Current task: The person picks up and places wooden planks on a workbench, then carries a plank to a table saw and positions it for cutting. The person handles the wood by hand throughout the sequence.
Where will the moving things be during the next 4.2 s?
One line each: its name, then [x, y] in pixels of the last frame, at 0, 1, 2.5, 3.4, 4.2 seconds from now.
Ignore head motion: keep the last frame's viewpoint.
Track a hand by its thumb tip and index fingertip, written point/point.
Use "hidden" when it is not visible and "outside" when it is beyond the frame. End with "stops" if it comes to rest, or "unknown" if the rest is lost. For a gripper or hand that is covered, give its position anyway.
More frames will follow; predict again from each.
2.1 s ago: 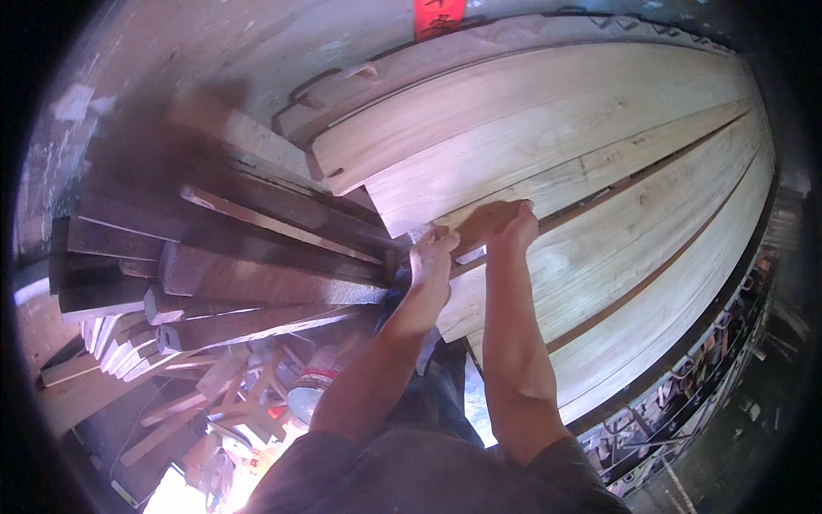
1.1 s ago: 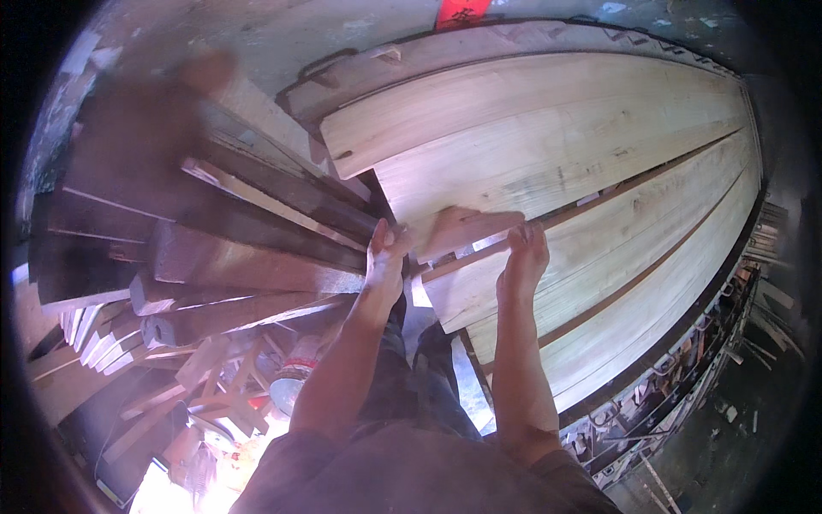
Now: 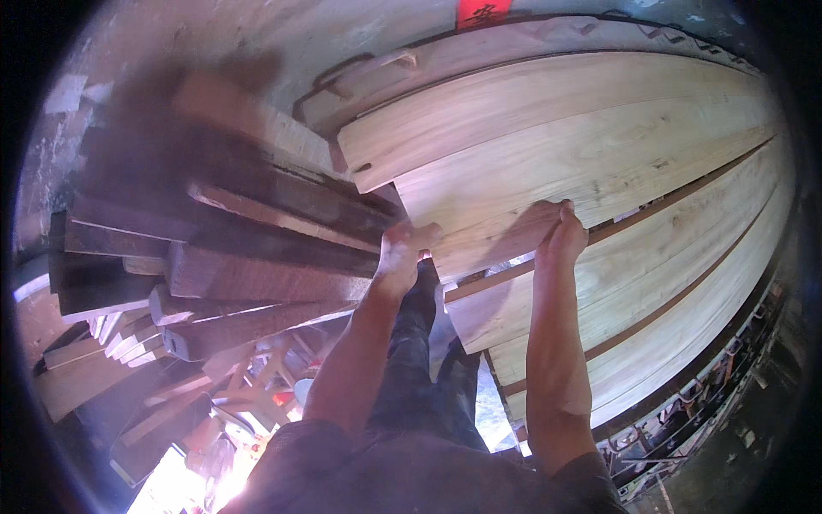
narrow pale plank with brown streaks: [616, 190] [624, 193] [558, 16] stops
wide pale plank: [584, 150] [592, 152] outside stops
broad knotty pale plank: [649, 261] [649, 261] [660, 239] [614, 68] [614, 68]
left hand: [436, 229]/[434, 224] [438, 245]/[436, 228] [438, 286]/[429, 277] [406, 362]/[392, 341] [384, 388]/[395, 393]
right hand: [570, 200]/[566, 197] [567, 210]/[574, 214] [593, 340]/[608, 328] [562, 448]/[576, 438] [546, 467]/[556, 461]

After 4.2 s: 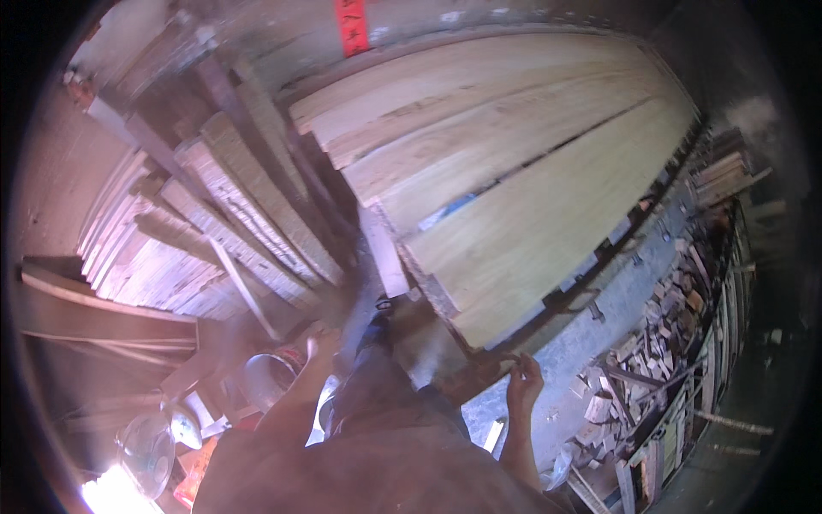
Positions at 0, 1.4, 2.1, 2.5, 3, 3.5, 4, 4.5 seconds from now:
left hand: [319, 326]/[330, 331] [539, 292]/[534, 275] [690, 212]/[687, 202] [688, 170]/[680, 167] [707, 148]/[703, 143] [695, 136]/[690, 132] [677, 114]/[672, 110] [666, 120]/[662, 118]
right hand: [514, 369]/[521, 356] [668, 363]/[668, 358] [709, 289]/[709, 287] [712, 248]/[712, 246] [718, 226]/[716, 225] [716, 156]/[714, 155] [709, 142]/[706, 142] [688, 110]/[684, 109]

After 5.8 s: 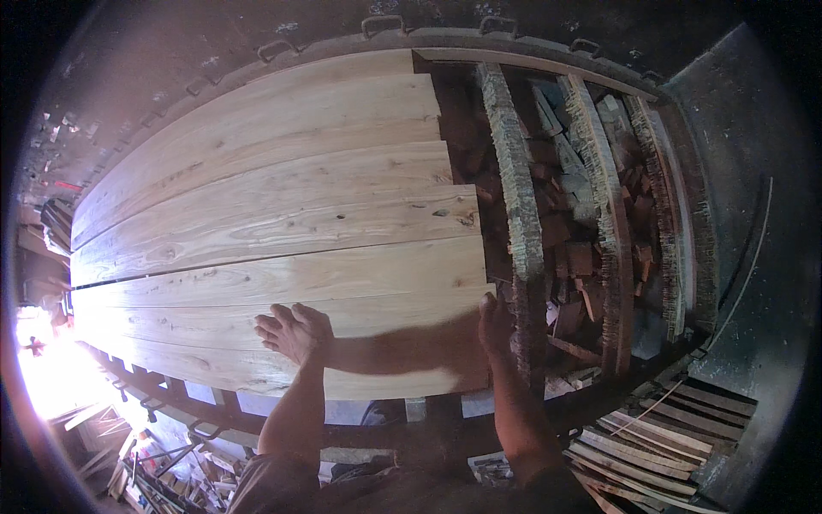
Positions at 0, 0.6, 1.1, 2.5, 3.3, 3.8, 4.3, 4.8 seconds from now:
broad knotty pale plank: [263, 212] [263, 212] [263, 212] [284, 219] [310, 220] [302, 210] [289, 212] [289, 212]
left hand: [298, 309]/[273, 310] [282, 298]/[259, 294] [210, 230]/[195, 241] [194, 232]/[181, 246] [217, 235]/[201, 238] [268, 250]/[251, 240] stops
right hand: [483, 297]/[491, 290] [531, 275]/[534, 264] [513, 174]/[512, 175] [456, 186]/[461, 192] [449, 178]/[460, 176] [441, 173]/[444, 173] [477, 137]/[470, 146] [488, 111]/[482, 120]

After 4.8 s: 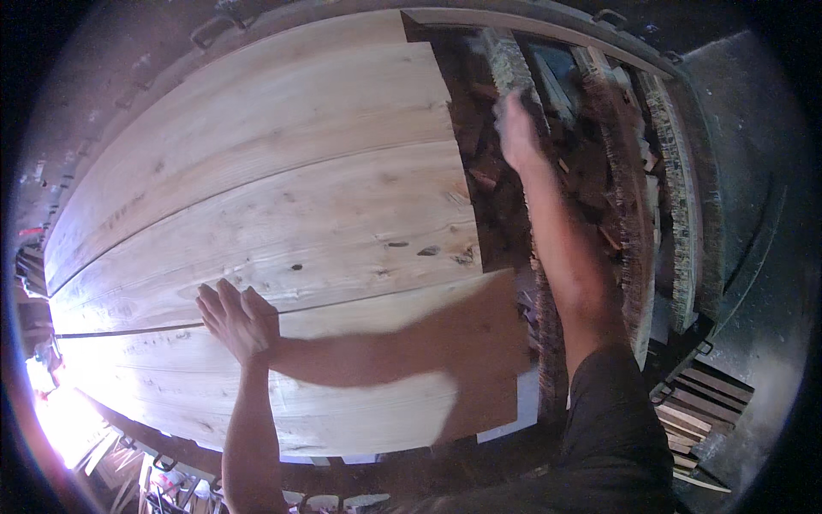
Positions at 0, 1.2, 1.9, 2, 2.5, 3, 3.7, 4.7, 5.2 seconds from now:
wide pale plank: [229, 118] [224, 137] [173, 104] stops
slim pale plank: [289, 337] [289, 337] [289, 337] [304, 315] [282, 291] [207, 195] stops
pale plank with small knots: [295, 392] [295, 392] [295, 392] [295, 392] [295, 392] [249, 397] [213, 229] stops
left hand: [245, 296]/[216, 285] [248, 297]/[220, 287] [249, 292]/[227, 287] [251, 291]/[228, 286] [293, 341]/[262, 317] [303, 371]/[269, 347] [325, 491]/[299, 475] outside outside/[174, 513]
right hand: [500, 91]/[487, 99] [430, 68]/[425, 80] [513, 302]/[528, 274] [514, 294]/[526, 269] [518, 284]/[529, 261] [529, 298]/[530, 280] [478, 472]/[493, 448] [185, 501]/[176, 494] [123, 457]/[116, 449]

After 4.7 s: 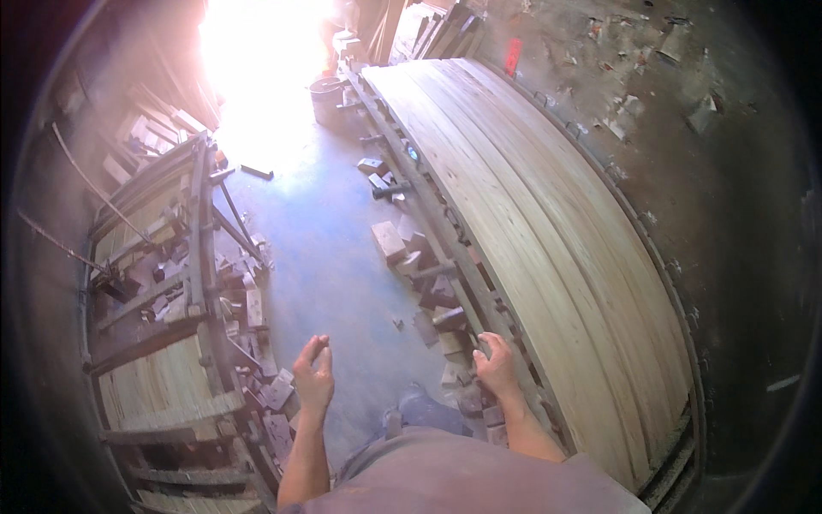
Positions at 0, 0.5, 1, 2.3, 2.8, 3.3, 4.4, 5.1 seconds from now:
slim pale plank: [511, 234] [511, 234] [511, 234] [511, 234] [511, 234] [432, 90] [438, 90] [512, 218]
left hand: [330, 353]/[326, 342] [293, 248]/[289, 243] [279, 161]/[278, 161] [314, 52]/[314, 57] [366, 38]/[370, 42] [407, 78]/[405, 78] [408, 70]/[409, 76] [401, 70]/[401, 75]
right hand: [479, 353]/[484, 338] [442, 209]/[447, 198] [382, 135]/[386, 136] [355, 71]/[361, 74] [356, 65]/[360, 67] [382, 69]/[391, 70] [404, 76]/[401, 80] [377, 62]/[381, 66]

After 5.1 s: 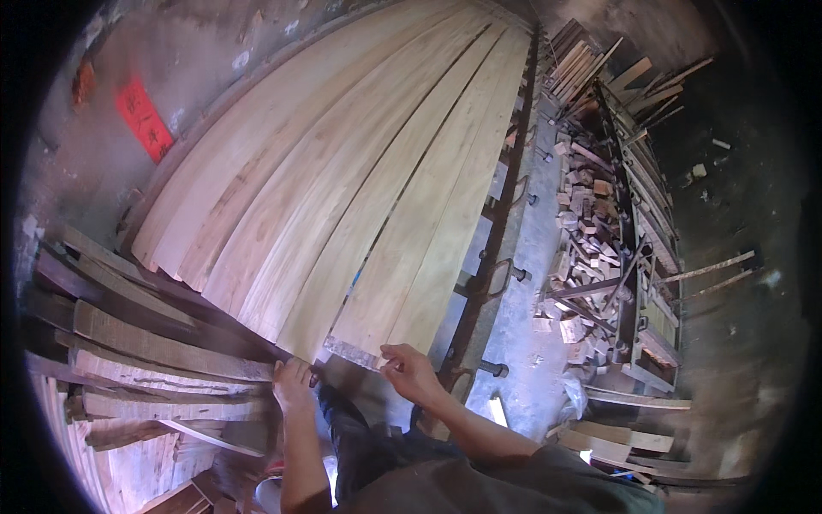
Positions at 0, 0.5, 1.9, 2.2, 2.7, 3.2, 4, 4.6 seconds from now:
smooth narrow pale plank: [462, 213] [462, 213] [491, 121] [493, 112] [474, 134] [485, 131] [484, 132] [467, 146]
left hand: [284, 363]/[289, 355] [399, 363]/[367, 351] [511, 135]/[490, 147] [499, 145]/[485, 151] [485, 134]/[487, 152] [484, 133]/[484, 146] [482, 126]/[482, 140] [479, 94]/[467, 90]
right hand: [385, 367]/[385, 348] [575, 375]/[577, 363] [599, 136]/[596, 133] [553, 88]/[548, 84] [501, 89]/[496, 80] [502, 91]/[494, 81] [496, 88]/[489, 78] [494, 87]/[489, 76]

